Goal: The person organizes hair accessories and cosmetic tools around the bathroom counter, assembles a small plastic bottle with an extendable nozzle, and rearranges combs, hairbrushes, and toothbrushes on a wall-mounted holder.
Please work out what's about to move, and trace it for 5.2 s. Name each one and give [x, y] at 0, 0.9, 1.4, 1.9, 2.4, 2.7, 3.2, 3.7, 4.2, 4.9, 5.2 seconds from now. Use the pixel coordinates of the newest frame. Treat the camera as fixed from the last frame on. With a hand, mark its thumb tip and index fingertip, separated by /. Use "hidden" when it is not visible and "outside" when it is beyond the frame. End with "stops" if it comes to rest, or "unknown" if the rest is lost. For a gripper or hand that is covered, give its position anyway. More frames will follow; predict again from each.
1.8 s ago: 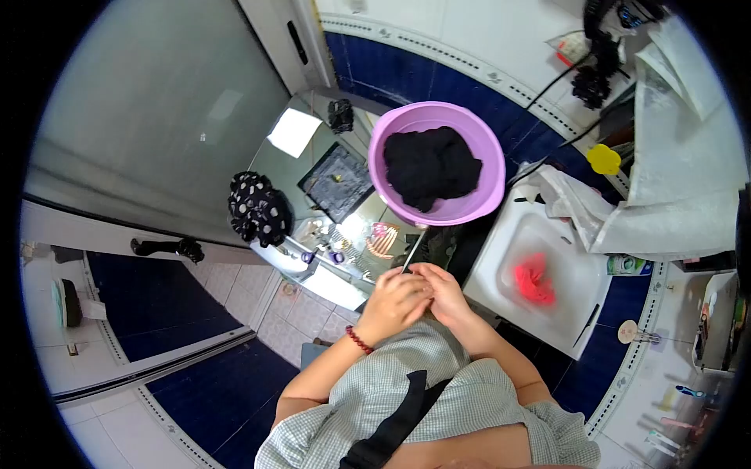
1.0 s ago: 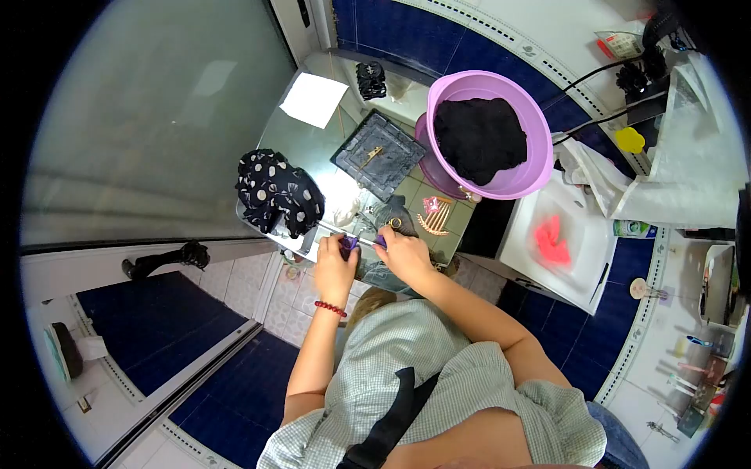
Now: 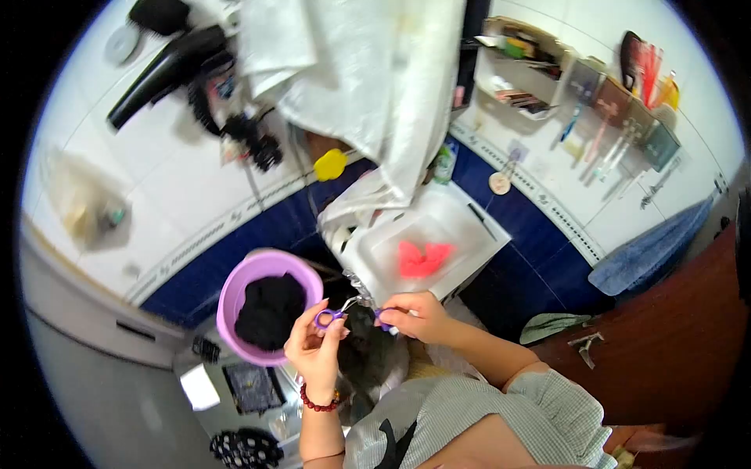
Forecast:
purple-handled eyelash curler: [353, 307] [526, 97] stops
small orange stick: hidden hidden hidden hidden hidden hidden [304, 365] [349, 333] [478, 118] [491, 70] [511, 53]
left hand: [340, 321]/[323, 301] [513, 86]/[510, 83] [485, 109]/[489, 105] [284, 381]/[283, 375] [263, 445]/[267, 439] [265, 437]/[267, 431] [289, 418]/[291, 413] [347, 337]/[341, 333] [479, 116]/[478, 110] [494, 69]/[493, 63] [510, 50]/[510, 44]
right hand: [379, 318]/[378, 317] [512, 196]/[500, 194] [477, 204]/[465, 207] [336, 329]/[334, 337] [316, 387]/[311, 379] [306, 369]/[305, 362] [304, 368]/[304, 362] [353, 337]/[356, 324] [497, 235]/[501, 216] [506, 215]/[509, 201] [502, 212]/[502, 198]

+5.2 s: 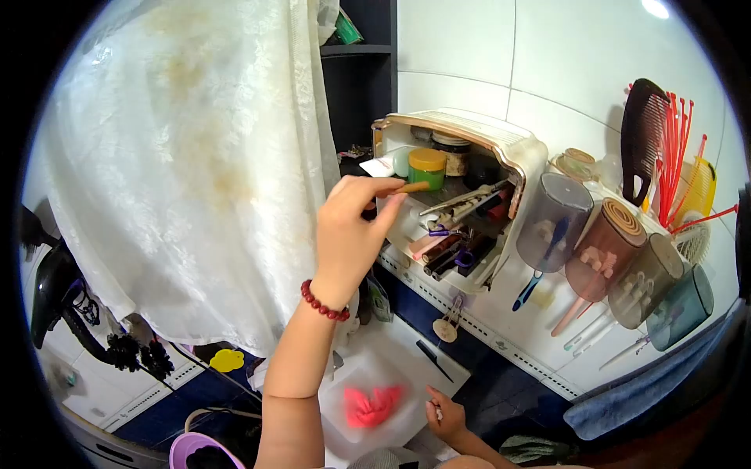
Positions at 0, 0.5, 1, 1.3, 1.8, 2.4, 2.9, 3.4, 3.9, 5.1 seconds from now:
small orange stick: [412, 188] [447, 186] stops
clear round plastic case: outside outside outside outside outside outside [394, 351] [410, 235] [485, 259] hidden
left hand: [399, 196]/[397, 184] [389, 199]/[401, 182] outside outside outside outside [390, 375]/[379, 351] [405, 246]/[399, 226] [481, 263]/[474, 243] outside
right hand: [429, 405]/[429, 388] [415, 401]/[414, 388] outside outside outside outside [445, 440]/[449, 440] [445, 398]/[450, 388] [432, 392]/[434, 384] outside

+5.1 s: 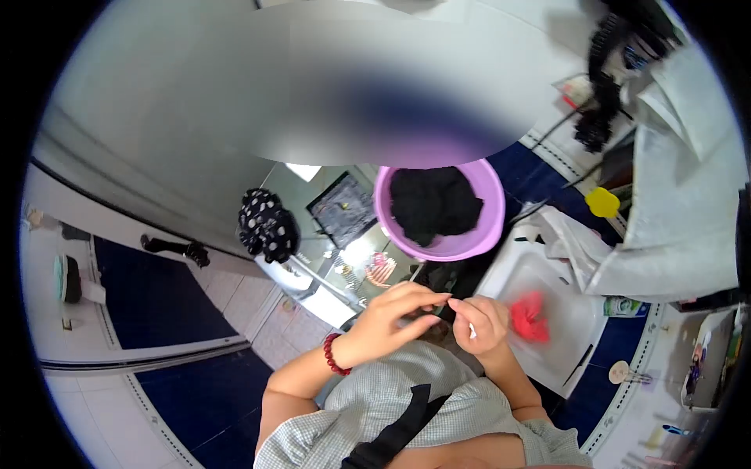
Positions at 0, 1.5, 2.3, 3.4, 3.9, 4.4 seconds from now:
small pink case: [379, 258] [388, 269] [641, 363] [713, 347] [717, 370] [698, 400]
left hand: [434, 321]/[446, 297] [348, 275]/[350, 265] [631, 360]/[643, 351] [707, 339]/[710, 338] [709, 361]/[713, 361] [689, 400]/[693, 402]
right hand: [460, 309]/[455, 298] [381, 274]/[391, 263] [600, 375]/[626, 380] [620, 386]/[630, 386] [614, 389]/[622, 388] [610, 386]/[619, 385]

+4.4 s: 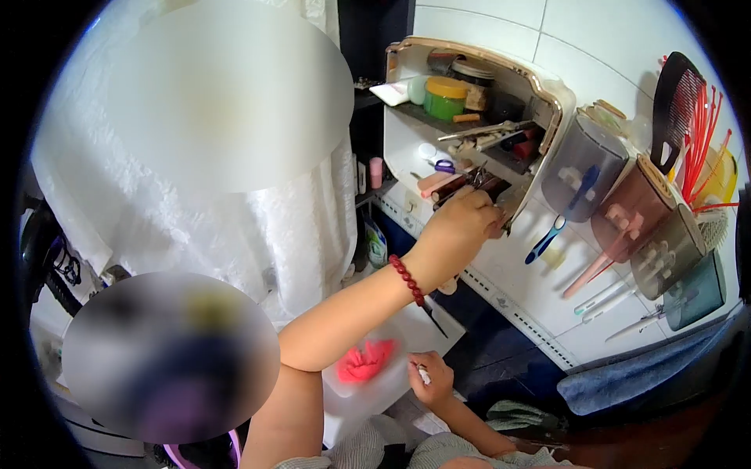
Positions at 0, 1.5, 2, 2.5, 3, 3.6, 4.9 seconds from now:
small pale blue case: hidden hidden outside outside outside hidden [323, 384]
left hand: [495, 226]/[506, 213] outside outside outside outside outside [333, 338]/[330, 328]
right hand: [410, 364]/[411, 355] outside outside outside [272, 463]/[271, 458] outside [415, 386]/[417, 383]

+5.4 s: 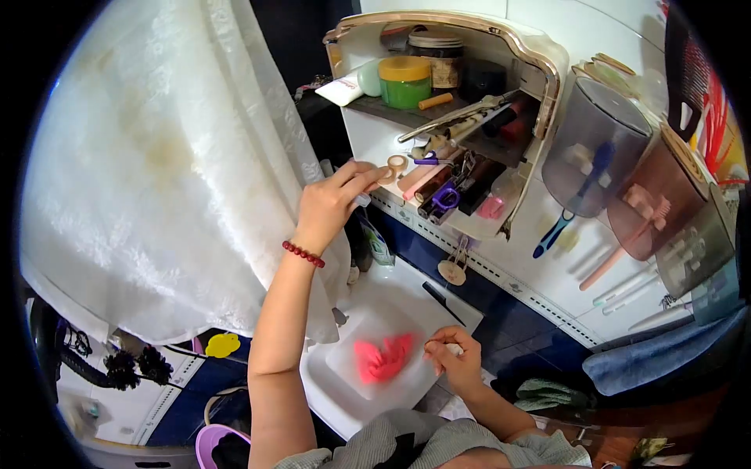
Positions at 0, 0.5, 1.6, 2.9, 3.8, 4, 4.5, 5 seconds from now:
small pale blue case: [361, 200] [374, 165] [386, 160] [386, 160] hidden hidden hidden hidden
small gold ring clip: [427, 346] [417, 332] [428, 307] [372, 135] hidden hidden hidden hidden
left hand: [367, 189]/[384, 171] [375, 180]/[372, 154] [419, 323]/[420, 306] [365, 156]/[356, 144] [363, 69]/[390, 41] [281, 199]/[310, 161] outside outside
right hand: [431, 343]/[432, 339] [422, 332]/[422, 327] [436, 309]/[430, 312] [458, 345]/[459, 345] [435, 348]/[435, 346] [421, 357]/[416, 366] outside outside

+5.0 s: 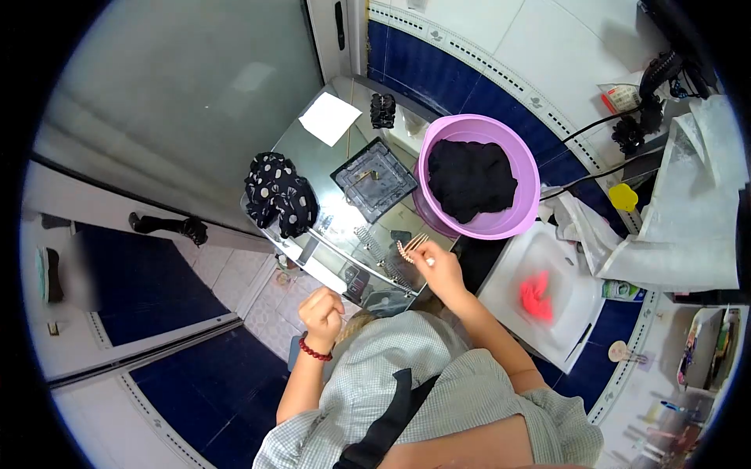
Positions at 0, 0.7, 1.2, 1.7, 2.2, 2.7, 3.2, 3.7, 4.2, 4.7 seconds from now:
pearl-trimmed gold hair comb: [411, 247] [421, 243] [538, 300] [657, 361] [644, 403] [649, 387] [650, 385] [649, 391] [674, 415] hidden
long ornate metal hair clip: [393, 276] [394, 278] [489, 315] [600, 351] [663, 353] [698, 342] hidden hidden hidden hidden
left hand: [332, 305]/[337, 310] [384, 262]/[392, 256] [378, 277]/[379, 277] [587, 322]/[592, 324] [663, 346]/[666, 349] [698, 338]/[704, 336] unknown
right hand: [413, 252]/[421, 258] [413, 258]/[414, 242] [440, 253]/[442, 242] [641, 363]/[648, 354] [635, 404]/[639, 400] [640, 386]/[644, 382] [641, 385]/[645, 380] [640, 392]/[644, 388] [659, 402]/[663, 407] [648, 415]/[652, 418]

